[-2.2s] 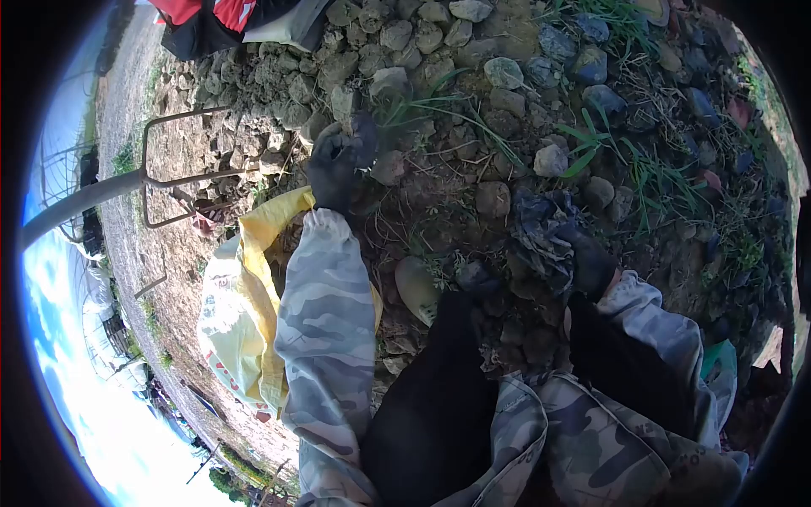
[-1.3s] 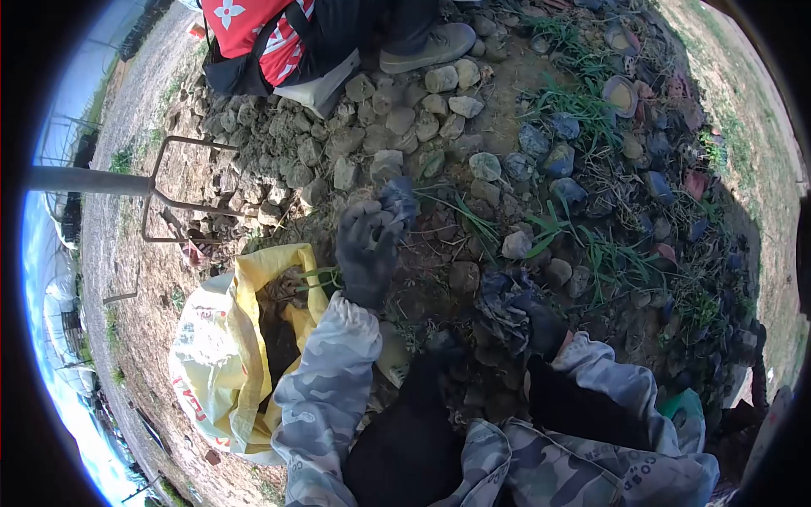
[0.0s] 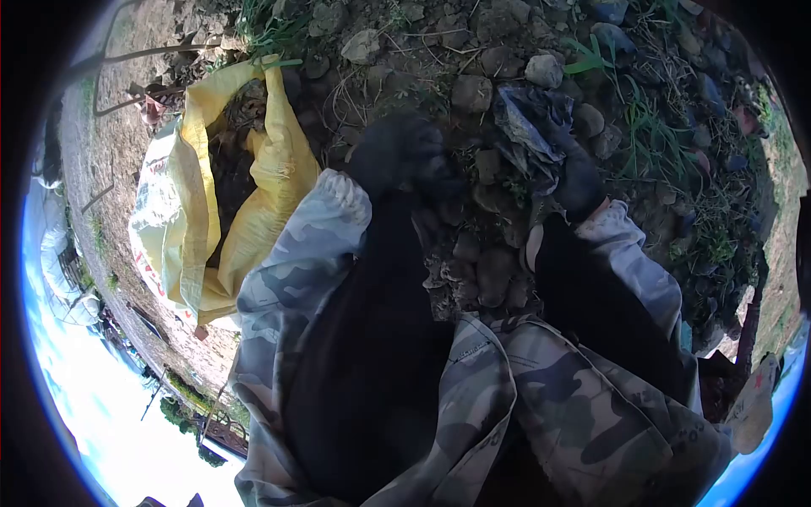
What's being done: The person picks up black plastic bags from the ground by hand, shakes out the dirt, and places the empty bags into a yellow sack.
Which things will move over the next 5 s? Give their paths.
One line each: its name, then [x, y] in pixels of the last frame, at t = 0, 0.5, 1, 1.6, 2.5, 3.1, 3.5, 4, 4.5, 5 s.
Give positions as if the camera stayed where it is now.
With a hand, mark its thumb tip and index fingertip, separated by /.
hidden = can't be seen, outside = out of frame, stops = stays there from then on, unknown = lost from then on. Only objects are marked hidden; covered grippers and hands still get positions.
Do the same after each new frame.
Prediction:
yellow woven sack: [218, 196] [218, 196] [218, 196] [218, 196] [204, 207] [260, 193] [259, 228] [239, 254] stops
bunch of crumpled black plastic bags: [530, 129] [599, 158] [683, 247] [505, 198] [251, 111] [236, 175] [260, 195] [266, 193] stops
small black plastic bag: [437, 165] [451, 208] [407, 182] [478, 221] hidden hidden hidden hidden hidden hidden
left hand: [435, 166]/[436, 145] [452, 220]/[441, 198] [396, 197]/[375, 182] [496, 304]/[444, 244] [264, 130]/[250, 112] [249, 195]/[247, 183] [279, 241]/[263, 204] [477, 166]/[482, 142] [485, 180]/[472, 168] [495, 188]/[480, 168]
right hand: [556, 131]/[531, 118] [619, 179]/[596, 159] [694, 302]/[691, 259] [464, 239]/[447, 216] [314, 175]/[279, 146] [400, 193]/[395, 177] [421, 264]/[408, 246] [483, 187]/[493, 151] [505, 215]/[517, 188] [503, 209]/[511, 192]

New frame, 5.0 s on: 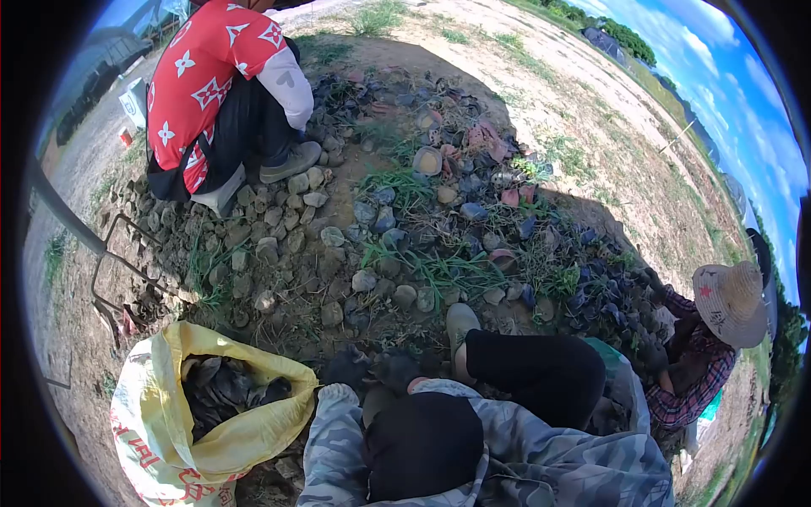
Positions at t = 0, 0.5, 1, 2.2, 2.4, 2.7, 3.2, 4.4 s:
small black plastic bag: [365, 365] [369, 368] [368, 370] [366, 371] [361, 369] [352, 370] [351, 357] [317, 368]
left hand: [367, 360]/[355, 356] [363, 363]/[360, 359] [362, 373]/[361, 366] [365, 373]/[359, 359] [364, 370]/[352, 361] [340, 366]/[339, 367] [337, 352]/[330, 357] [322, 366]/[310, 365]

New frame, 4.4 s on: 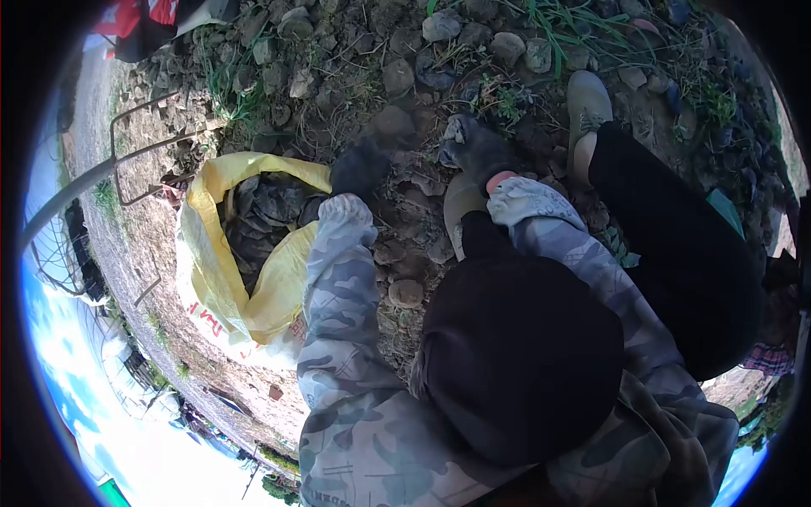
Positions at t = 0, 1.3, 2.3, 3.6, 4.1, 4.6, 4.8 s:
yellow woven sack: [243, 253] [243, 253] [243, 253] [260, 266] [300, 213] [296, 221] [294, 221]
small black plastic bag: [380, 155] [389, 184] [389, 165] hidden hidden hidden hidden
left hand: [386, 152]/[371, 152] [404, 192]/[382, 176] [421, 196]/[399, 171] [329, 195]/[306, 175] [316, 177]/[299, 160] [302, 219]/[289, 206] [303, 210]/[291, 197]
right hand: [447, 144]/[456, 119] [451, 148]/[459, 122] [416, 171]/[405, 157] [349, 200]/[352, 196] [436, 122]/[427, 115] [394, 135]/[400, 139] [423, 168]/[436, 154]

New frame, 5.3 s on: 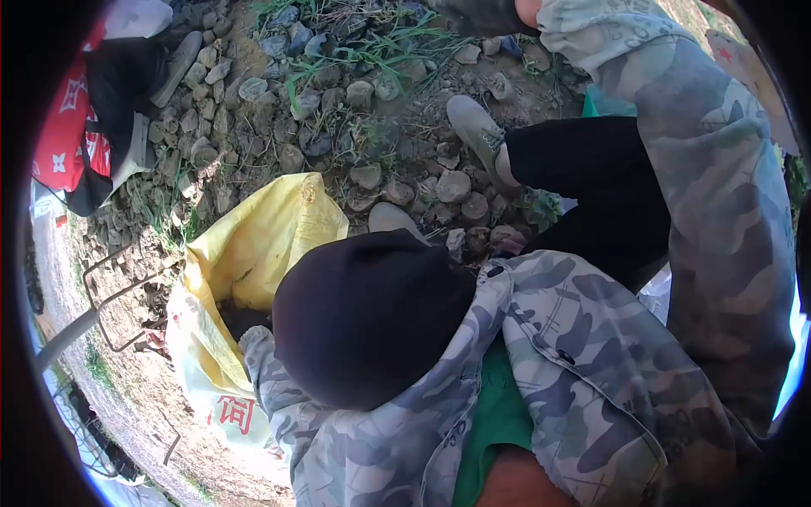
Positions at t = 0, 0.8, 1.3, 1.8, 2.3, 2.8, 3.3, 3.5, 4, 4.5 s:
small black plastic bag: hidden hidden [381, 140] [404, 158] [414, 171] [413, 172] [393, 152] [388, 142] [341, 142] [289, 154]
left hand: [269, 303]/[256, 296] [316, 159]/[311, 145] [368, 145]/[351, 126] [393, 154]/[382, 132] [401, 164]/[397, 162] [400, 160]/[393, 155] [378, 150]/[370, 146] [366, 138]/[359, 136] [315, 139]/[305, 140] [268, 168]/[259, 175]
right hand: [465, 39]/[461, 23] [357, 143]/[355, 139] [405, 151]/[404, 147] [431, 166]/[429, 161] [395, 192]/[384, 187] [433, 191]/[438, 189] [438, 187]/[443, 183] [430, 180]/[432, 178] [396, 132]/[399, 141] [408, 123]/[416, 125]

